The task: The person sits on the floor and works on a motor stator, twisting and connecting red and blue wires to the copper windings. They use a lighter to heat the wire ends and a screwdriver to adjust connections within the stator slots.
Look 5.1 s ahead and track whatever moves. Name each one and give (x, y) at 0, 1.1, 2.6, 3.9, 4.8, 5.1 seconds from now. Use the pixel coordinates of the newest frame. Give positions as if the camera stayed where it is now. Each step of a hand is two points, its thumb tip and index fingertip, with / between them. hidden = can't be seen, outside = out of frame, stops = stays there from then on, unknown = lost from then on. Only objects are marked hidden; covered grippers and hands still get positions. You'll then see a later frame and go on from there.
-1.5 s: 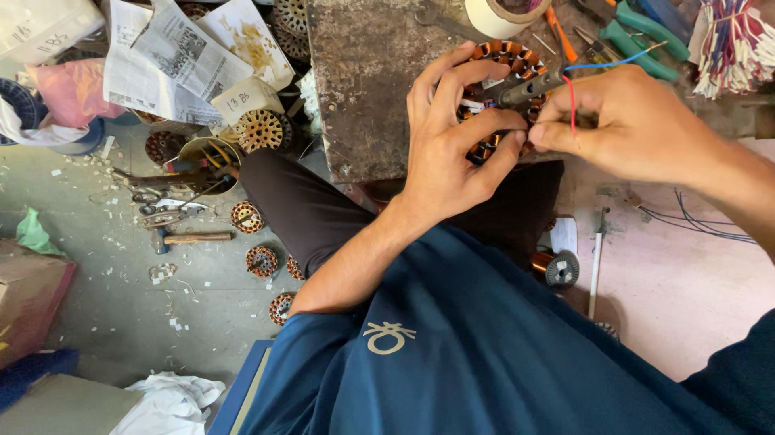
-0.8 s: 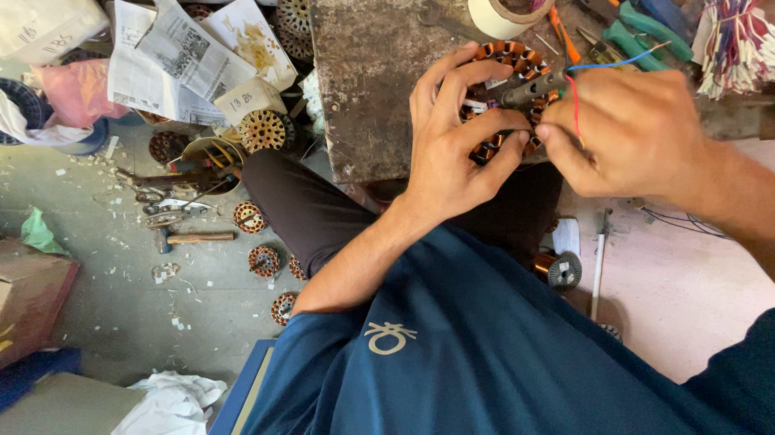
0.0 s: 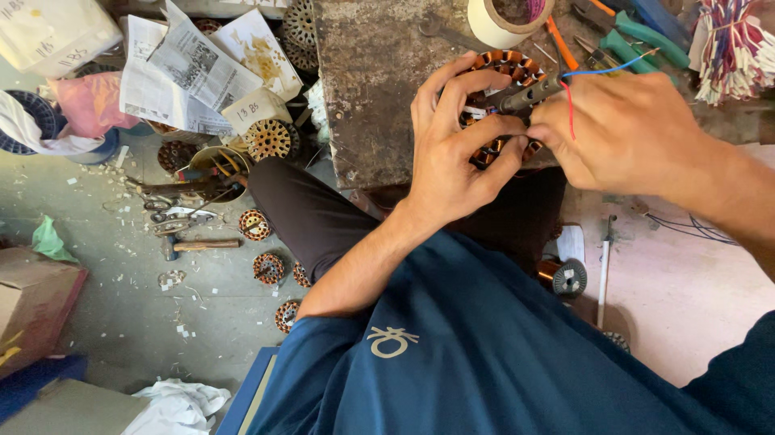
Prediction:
right hand: (543, 133)/(545, 116) (580, 114)/(578, 93) (577, 134)/(570, 116) (554, 145)/(552, 130) (560, 135)/(558, 130) (577, 143)/(563, 129)

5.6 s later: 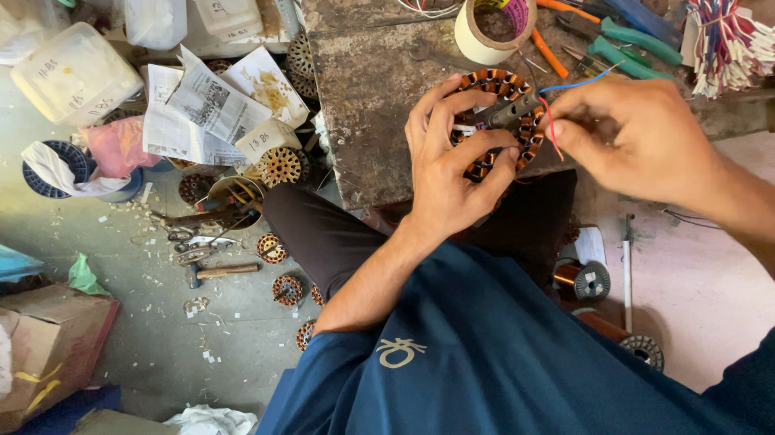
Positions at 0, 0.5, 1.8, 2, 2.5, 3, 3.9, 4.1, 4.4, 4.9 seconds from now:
right hand: (556, 127)/(556, 129) (535, 143)/(541, 140) (564, 151)/(556, 139) (537, 142)/(547, 134) (525, 147)/(526, 138) (519, 133)/(543, 137) (512, 142)/(525, 135) (514, 140)/(526, 134) (514, 131)/(540, 136) (517, 141)/(522, 135)

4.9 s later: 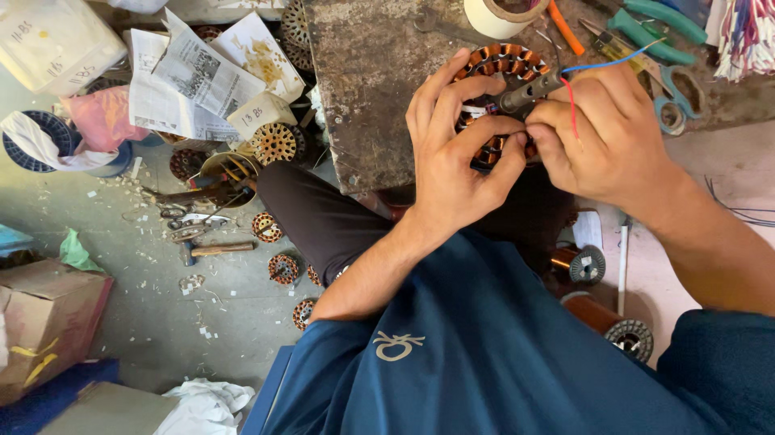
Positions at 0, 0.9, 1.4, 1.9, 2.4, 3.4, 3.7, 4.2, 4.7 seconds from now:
right hand: (532, 124)/(539, 118) (554, 110)/(576, 121) (533, 120)/(539, 115) (535, 112)/(559, 114) (537, 114)/(545, 107) (543, 124)/(550, 115) (527, 121)/(538, 116) (546, 112)/(574, 121) (675, 133)/(682, 116)

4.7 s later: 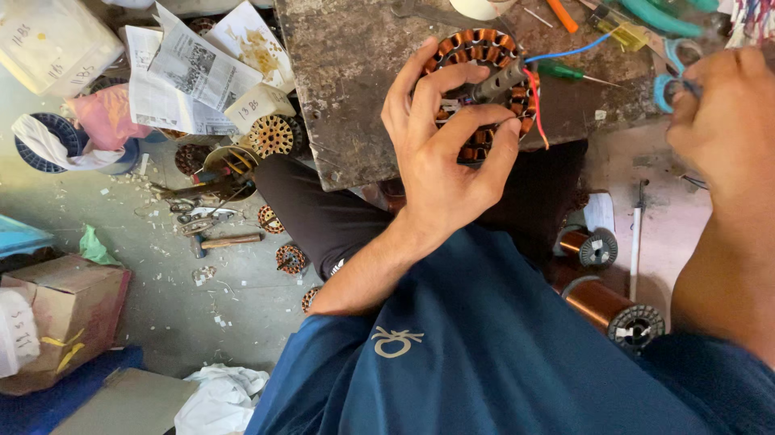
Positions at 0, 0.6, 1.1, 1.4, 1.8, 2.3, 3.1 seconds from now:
blue-handled scissors: (661, 51) (677, 49) (690, 45) (753, 117) (594, 184) (600, 183) (599, 128)
left hand: (509, 125)/(506, 118) (505, 120)/(507, 110) (505, 120)/(508, 110) (506, 121)/(509, 111) (509, 119)/(508, 113) (503, 124)/(501, 121) (491, 142)/(488, 121)
right hand: (688, 105)/(696, 87) (684, 100)/(682, 76) (680, 89)/(698, 63) (636, 182)/(666, 148) (560, 240)/(564, 196) (578, 235)/(587, 198) (607, 158)/(623, 134)

